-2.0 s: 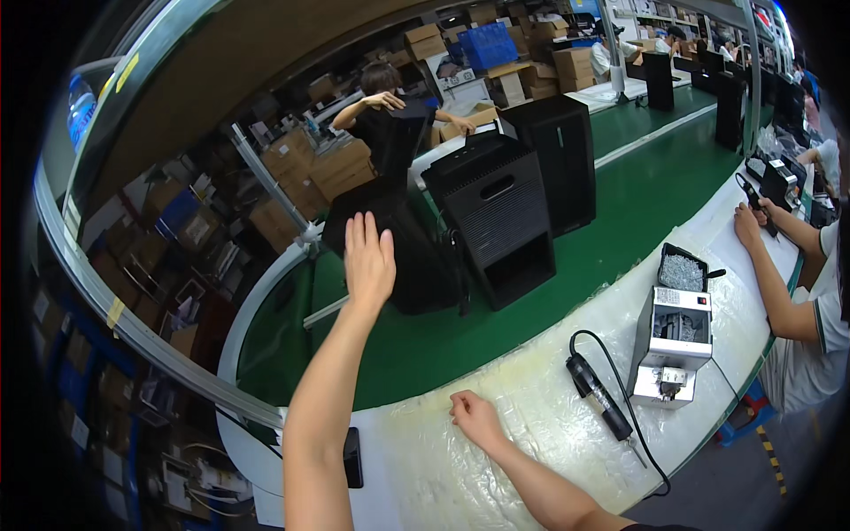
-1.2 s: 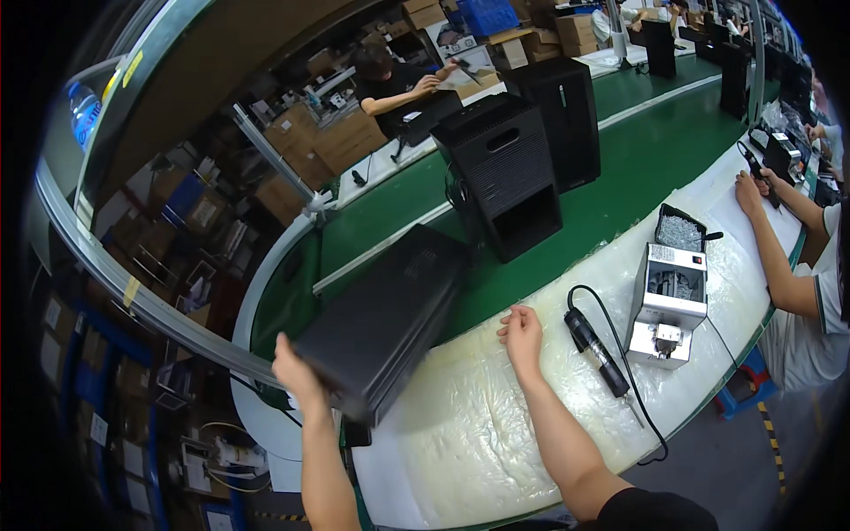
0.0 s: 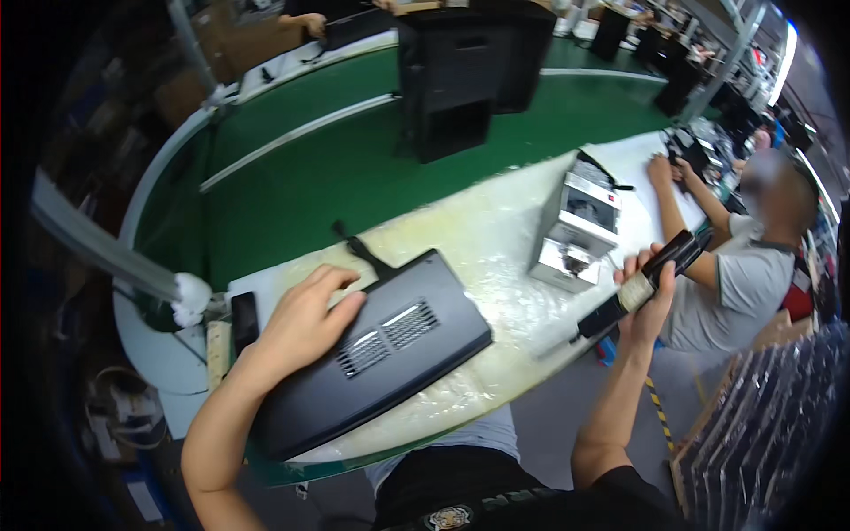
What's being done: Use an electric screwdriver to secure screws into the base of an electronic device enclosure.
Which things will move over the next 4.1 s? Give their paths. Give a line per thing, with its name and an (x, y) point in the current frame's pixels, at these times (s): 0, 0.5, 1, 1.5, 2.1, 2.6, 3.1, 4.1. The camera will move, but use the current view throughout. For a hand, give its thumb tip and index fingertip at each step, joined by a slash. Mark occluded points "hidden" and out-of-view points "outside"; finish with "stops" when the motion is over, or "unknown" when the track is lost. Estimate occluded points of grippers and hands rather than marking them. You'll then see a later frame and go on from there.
black vented device enclosure with power cord: (372, 356) (381, 351) (369, 358) (366, 355) (369, 351) (373, 347) (349, 377) (345, 372)
black corded electric screwdriver: (637, 288) (636, 232) (573, 148) (450, 121) (628, 186) (628, 242) (201, 279) (194, 257)
left hand: (357, 295)/(350, 278) (434, 289)/(413, 258) (442, 289)/(415, 263) (447, 292)/(419, 264) (437, 287)/(414, 257) (361, 324)/(343, 294) (333, 348)/(315, 321) (335, 346)/(317, 320)
right hand: (667, 264)/(652, 243) (630, 210)/(654, 208) (633, 100)/(619, 51) (436, 123)/(474, 78) (632, 160)/(650, 144) (623, 218)/(648, 207) (240, 269)/(315, 60) (189, 304)/(214, 176)

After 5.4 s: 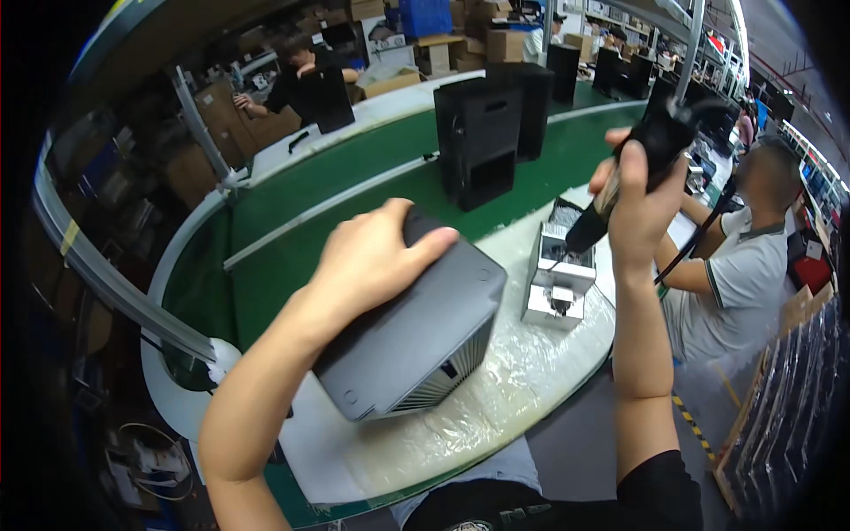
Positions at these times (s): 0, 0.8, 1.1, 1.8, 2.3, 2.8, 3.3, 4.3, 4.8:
black vented device enclosure with power cord: (414, 325) (425, 315) (425, 318) (411, 308) (427, 304) (425, 335) (418, 345) (421, 350) (421, 352)
black corded electric screwdriver: (627, 179) (439, 57) (423, 65) (627, 235) (604, 265) (598, 233) (395, 193) (366, 197) (363, 202)
left hand: (440, 236)/(400, 217) (471, 236)/(423, 217) (474, 239)/(426, 222) (288, 278)/(334, 284) (315, 302)/(346, 311) (414, 267)/(406, 278) (415, 328)/(384, 305) stops
right hand: (630, 143)/(633, 134) outside outside (623, 207)/(637, 204) (603, 243)/(614, 232) (612, 198)/(619, 170) (378, 175)/(399, 155) (338, 203)/(363, 163) (329, 220)/(362, 160)

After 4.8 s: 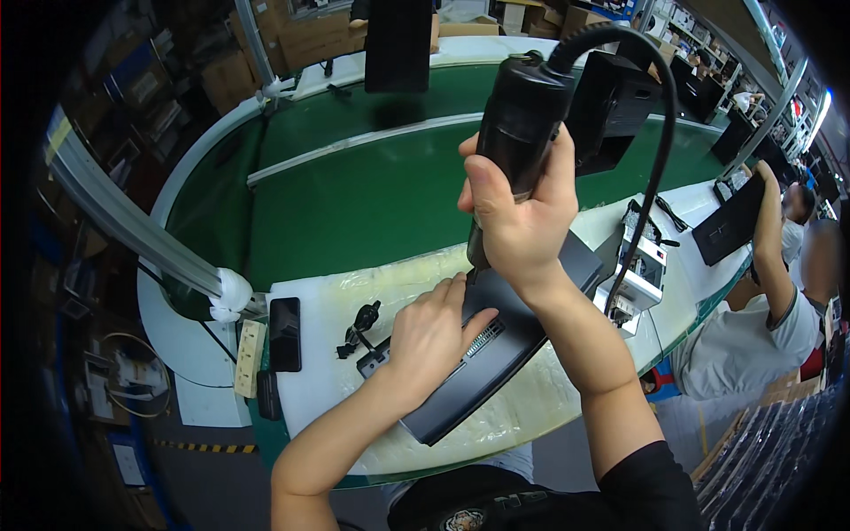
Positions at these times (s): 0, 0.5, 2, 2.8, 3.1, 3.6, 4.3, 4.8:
black vented device enclosure with power cord: (489, 339) (494, 322) (447, 369) (471, 339) (482, 324) (478, 324) (447, 377) (437, 384)
black corded electric screwdriver: (511, 153) (704, 260) (457, 279) (599, 249) (691, 282) (676, 307) (420, 279) (398, 281)
left hand: (492, 315)/(457, 278) (388, 348)/(384, 331) (395, 368)/(380, 345) (390, 367)/(375, 340) (376, 372)/(367, 343) (371, 374)/(361, 343) (397, 369)/(383, 344) (399, 374)/(383, 346)
right hand: (460, 163)/(518, 98) (719, 244)/(733, 235) (328, 363)/(375, 194) (573, 287)/(598, 181) (688, 267)/(725, 257) (688, 288)/(699, 278) (283, 369)/(342, 164) (278, 370)/(336, 196)

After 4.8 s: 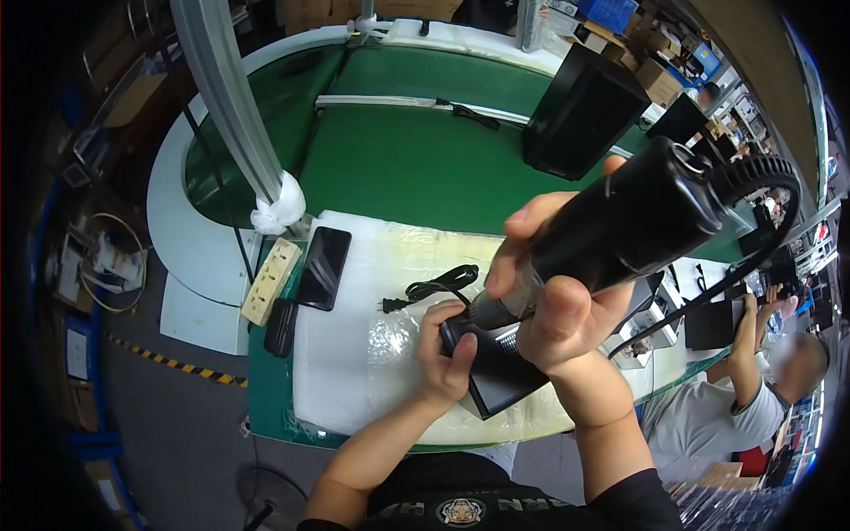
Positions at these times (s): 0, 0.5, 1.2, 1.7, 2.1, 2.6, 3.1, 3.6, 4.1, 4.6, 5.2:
black vented device enclosure with power cord: (505, 358) (545, 316) (568, 215) (562, 127) (567, 134) stops
black corded electric screwdriver: (591, 246) (711, 334) (570, 378) (564, 375) (562, 376) (591, 342) stops
left hand: (469, 340)/(459, 308) (419, 311)/(439, 311) (498, 262)/(519, 241) (545, 98)/(528, 101) (488, 232)/(495, 236) (474, 269)/(481, 271) (463, 267)/(469, 263) (463, 269)/(472, 266) (469, 266)/(478, 264) (465, 265)/(475, 264) (463, 261)/(471, 261)
right hand: (558, 292)/(610, 154) (764, 337)/(770, 276) (588, 366)/(570, 360) (582, 361)/(566, 350) (580, 362)/(567, 350) (571, 313)/(588, 301) (484, 260)/(481, 256) stops

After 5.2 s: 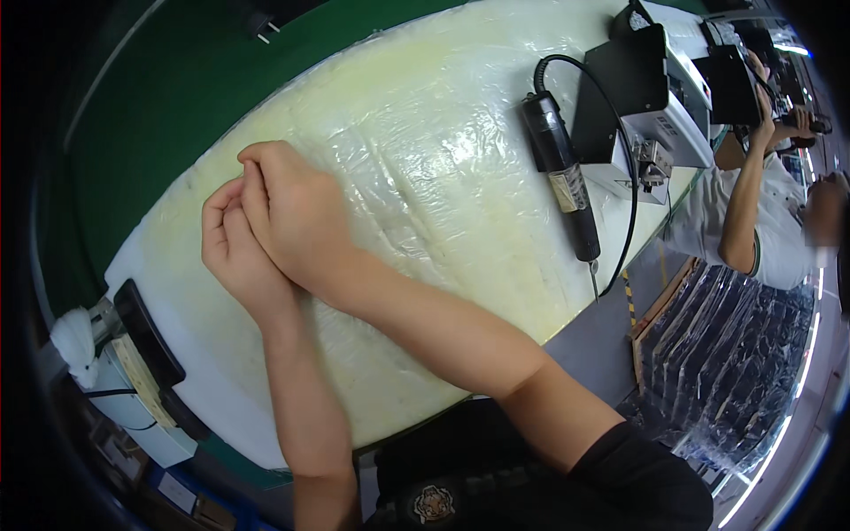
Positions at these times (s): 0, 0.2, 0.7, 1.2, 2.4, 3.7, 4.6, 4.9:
left hand: (236, 197)/(250, 182) (237, 190)/(249, 175) (287, 229)/(269, 222) (362, 307)/(335, 298) (394, 313)/(367, 282) (399, 329)/(358, 243) (404, 318)/(356, 230) (368, 317)/(323, 256)
right hand: (252, 172)/(253, 158) (256, 168)/(259, 155) (254, 130)/(261, 115) (246, 119)/(251, 115) (247, 113)/(249, 115) stops

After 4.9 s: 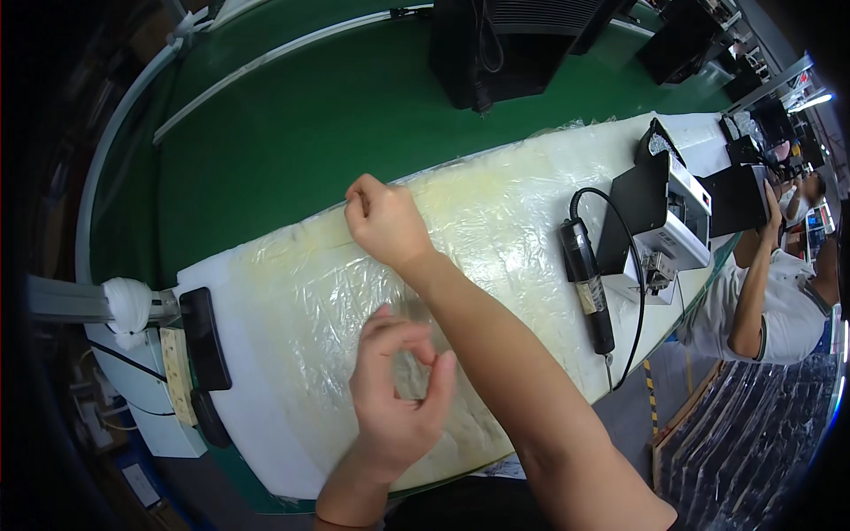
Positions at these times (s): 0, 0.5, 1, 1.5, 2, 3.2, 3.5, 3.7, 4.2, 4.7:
left hand: (436, 365)/(421, 314) (415, 352)/(408, 310) (403, 346)/(394, 318) (413, 357)/(403, 304) (440, 357)/(440, 342) (429, 358)/(453, 328) (346, 322)/(367, 289) (413, 347)/(432, 323) (329, 316)/(328, 294) (315, 286)/(317, 281)
right hand: (358, 198)/(355, 196) (358, 198)/(355, 197) (351, 213)/(356, 213) (348, 211)/(355, 210) (348, 213)/(356, 213) (347, 215)/(354, 216) (342, 215)/(348, 212) (341, 216)/(348, 214) (337, 217)/(344, 211) (330, 219)/(333, 206)

